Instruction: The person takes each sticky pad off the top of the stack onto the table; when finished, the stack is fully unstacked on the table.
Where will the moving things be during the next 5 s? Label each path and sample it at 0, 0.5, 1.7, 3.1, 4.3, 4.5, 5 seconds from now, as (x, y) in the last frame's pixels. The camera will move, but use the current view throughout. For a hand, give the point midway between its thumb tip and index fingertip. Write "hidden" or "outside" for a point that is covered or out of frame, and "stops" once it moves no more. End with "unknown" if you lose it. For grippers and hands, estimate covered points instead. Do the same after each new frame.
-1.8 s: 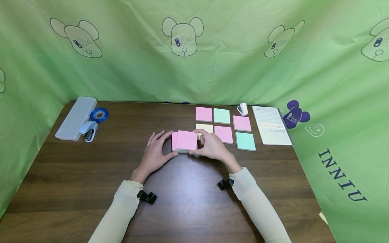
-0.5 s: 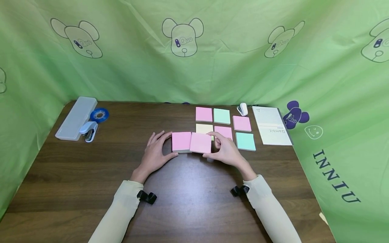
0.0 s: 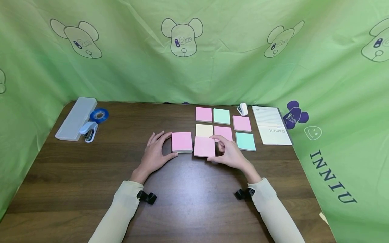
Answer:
pink sticky pad: (205, 147) (206, 150) (205, 152) (204, 155) stops
right hand: (211, 150) (213, 153) (212, 155) (205, 149) (187, 141) stops

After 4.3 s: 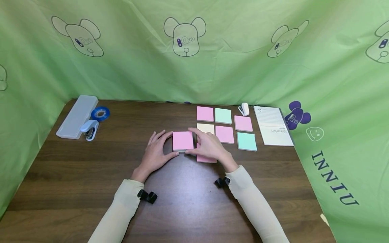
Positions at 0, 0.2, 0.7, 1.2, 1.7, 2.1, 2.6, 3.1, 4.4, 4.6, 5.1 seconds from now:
pink sticky pad: (183, 140) (183, 140) (184, 140) (187, 139) (192, 139) (199, 141) (208, 144) (217, 147) (228, 154) stops
right hand: (189, 141) (189, 141) (190, 142) (193, 141) (199, 142) (206, 144) (216, 146) (223, 151) (235, 157) stops

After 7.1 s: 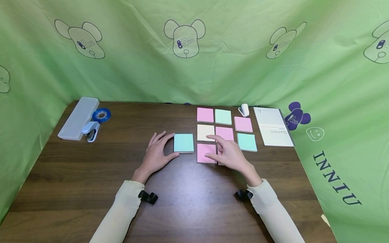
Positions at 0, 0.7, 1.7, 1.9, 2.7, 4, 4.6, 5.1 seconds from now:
light blue sticky pad: (184, 142) (184, 142) (184, 142) (185, 142) (186, 143) (189, 122) (187, 119) hidden
right hand: (209, 147) (197, 143) (191, 144) (192, 144) (192, 145) (197, 123) (193, 120) unknown

